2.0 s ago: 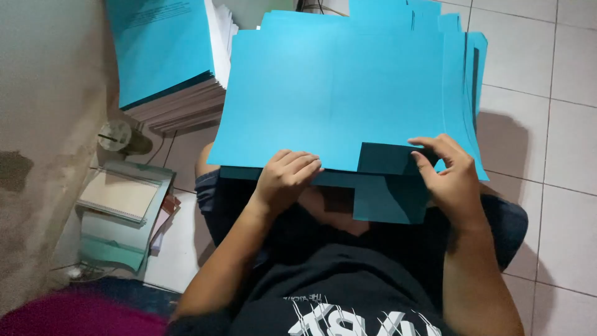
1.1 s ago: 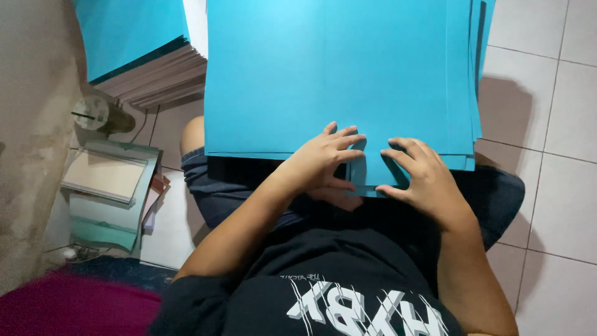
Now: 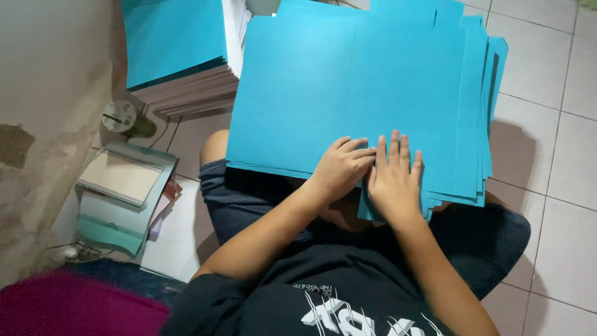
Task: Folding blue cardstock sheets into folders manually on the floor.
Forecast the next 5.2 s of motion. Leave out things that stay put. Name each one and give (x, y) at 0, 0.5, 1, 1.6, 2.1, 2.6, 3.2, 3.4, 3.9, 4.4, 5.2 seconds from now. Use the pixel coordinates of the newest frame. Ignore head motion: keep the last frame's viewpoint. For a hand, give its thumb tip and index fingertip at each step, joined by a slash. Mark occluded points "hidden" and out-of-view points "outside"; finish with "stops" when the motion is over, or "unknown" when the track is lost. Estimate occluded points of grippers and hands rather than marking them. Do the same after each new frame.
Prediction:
blue cardstock folder sheet: (350, 98) (355, 96) (350, 95) (348, 97) (343, 95) (313, 98) (303, 95) (296, 94) stops
left hand: (371, 163)/(374, 161) (368, 163)/(375, 154) (368, 164)/(375, 156) (379, 175)/(377, 163) (276, 112)/(283, 109) (344, 180)/(360, 156) (363, 181)/(379, 166) (359, 185)/(382, 163) (358, 186)/(383, 170) (360, 193)/(388, 171) (360, 193)/(389, 171)
right hand: (374, 169)/(381, 140) (377, 161)/(396, 135) (392, 158)/(410, 130) (380, 187)/(397, 152) (424, 185)/(404, 162) (361, 173)/(357, 159) (413, 171)/(438, 142) (386, 177)/(381, 159) (385, 128)/(399, 99) (384, 135)/(396, 107) (389, 99)/(403, 74)

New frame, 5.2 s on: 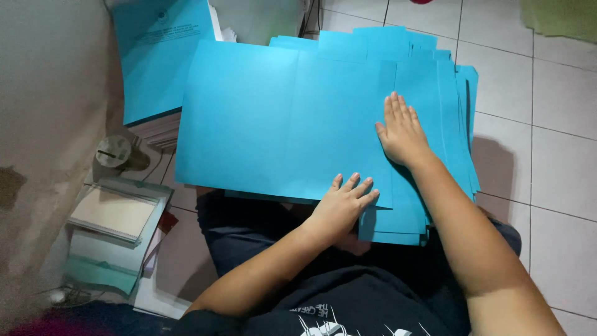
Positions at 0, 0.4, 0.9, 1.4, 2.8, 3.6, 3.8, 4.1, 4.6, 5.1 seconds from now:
blue cardstock folder sheet: (291, 123) (291, 139) (369, 164) (352, 138) (345, 141) (350, 141) (350, 141) (346, 141) stops
left hand: (357, 216)/(383, 193) (378, 210)/(397, 197) (315, 211)/(324, 209) (271, 118)/(270, 114) (322, 129)/(306, 101) (331, 131)/(303, 101) (327, 131)/(305, 102) (321, 131)/(304, 102) (359, 188)/(368, 164) (312, 121)/(297, 97)
right hand: (377, 125)/(387, 101) (442, 160)/(435, 141) (480, 174)/(477, 153) (413, 133)/(430, 109) (357, 108)/(364, 83) (376, 116)/(394, 91) (328, 124)/(324, 101) (363, 110)/(374, 87) (383, 129)/(405, 105) (380, 127)/(398, 103)

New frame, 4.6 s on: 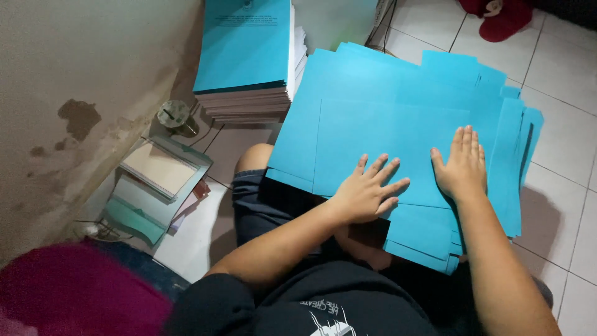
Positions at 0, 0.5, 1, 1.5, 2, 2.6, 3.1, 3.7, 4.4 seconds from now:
blue cardstock folder sheet: (392, 154) (391, 151) (391, 149) (397, 151) (401, 154) (455, 138) (367, 71) (241, 30) (237, 30)
left hand: (397, 200)/(410, 180) (363, 126)/(354, 101) (357, 129)/(346, 103) (373, 206)/(373, 164) (360, 204)/(370, 170) (348, 177)/(363, 165) (275, 122)/(280, 133) (222, 82)/(202, 61) (220, 88)/(202, 67)
right hand: (432, 150)/(460, 132) (429, 148)/(453, 129) (425, 132)/(441, 110) (415, 186)/(432, 160) (431, 186)/(455, 165) (504, 206)/(530, 191) (387, 162)/(386, 163) (285, 59)/(288, 47) (261, 79)/(283, 49)

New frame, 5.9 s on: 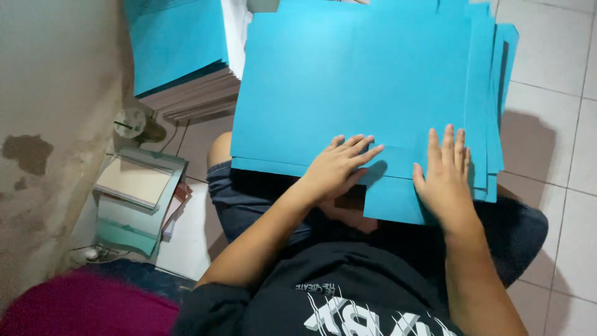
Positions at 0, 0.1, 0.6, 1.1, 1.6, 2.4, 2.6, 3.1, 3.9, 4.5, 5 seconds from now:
blue cardstock folder sheet: (353, 93) (348, 93) (346, 89) (348, 90) (348, 89) (346, 98) (345, 103) (303, 89) (273, 80) (277, 72) (278, 60)
left hand: (367, 170)/(381, 147) (370, 170)/(380, 152) (360, 163)/(377, 148) (356, 163)/(379, 150) (369, 163)/(378, 149) (368, 165)/(377, 163) (357, 176)/(374, 167) (258, 152)/(281, 138) (377, 162)/(379, 129) (375, 154)/(375, 124) (377, 155)/(375, 120)
right hand: (416, 167)/(433, 134) (384, 169)/(399, 140) (377, 161)/(396, 133) (401, 154)/(430, 126) (382, 151)/(402, 122) (546, 162)/(516, 149) (475, 176)/(490, 142) (425, 170)/(454, 129) (385, 143)/(386, 115) (381, 128)/(392, 97) (389, 49)/(402, 18)

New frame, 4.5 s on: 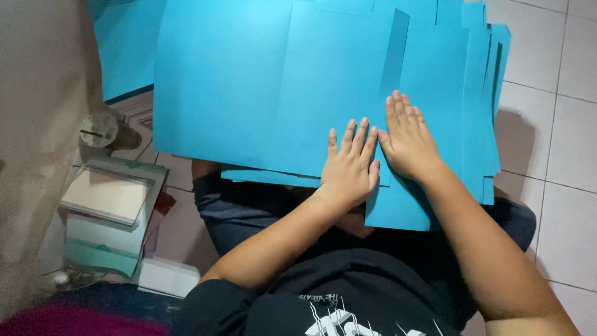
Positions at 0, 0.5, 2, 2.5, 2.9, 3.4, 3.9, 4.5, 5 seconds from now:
blue cardstock folder sheet: (282, 84) (282, 83) (297, 102) (390, 149) (388, 109) (364, 117) (363, 116) (371, 114) (370, 116)
left hand: (377, 162)/(376, 130) (378, 162)/(376, 126) (344, 218)/(378, 198) (327, 258)/(358, 266) (281, 75)/(278, 60) (368, 151)/(352, 109) (326, 94)/(304, 66) (337, 99)/(328, 67) (334, 96)/(312, 66)
right hand: (380, 133)/(390, 101) (387, 51)/(399, 18) (491, 31)/(468, 5) (485, 153)/(504, 122) (471, 92)/(486, 64) (411, 103)/(422, 76) (364, 90)/(372, 58) (341, 91)/(340, 60) (416, 123)/(440, 93)

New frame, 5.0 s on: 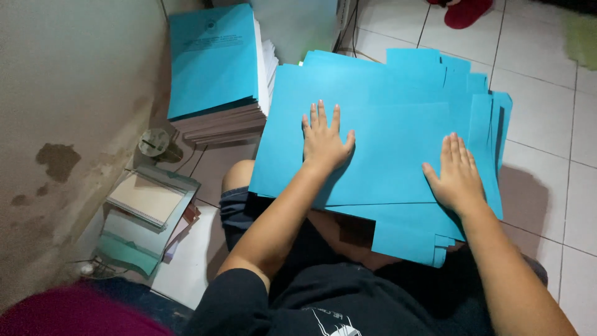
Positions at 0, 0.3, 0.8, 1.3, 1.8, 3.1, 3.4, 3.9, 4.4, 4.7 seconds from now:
blue cardstock folder sheet: (382, 154) (380, 155) (384, 153) (383, 153) (380, 155) (379, 155) (383, 167) (374, 133) (282, 54) (208, 41)
left hand: (352, 134)/(337, 109) (376, 193)/(370, 163) (379, 141)/(377, 115) (324, 135)/(307, 114) (335, 146)/(315, 123) (361, 205)/(356, 161) (339, 223)/(347, 178) (294, 168)/(304, 170) (234, 143)/(229, 127) (167, 99)/(160, 92)
right hand: (423, 165)/(446, 141) (425, 165)/(447, 141) (378, 148)/(381, 123) (433, 135)/(452, 111) (432, 182)/(460, 160) (443, 177)/(467, 159) (466, 170)/(468, 153) (425, 161)/(443, 130) (328, 110)/(332, 95) (248, 61)/(249, 41)

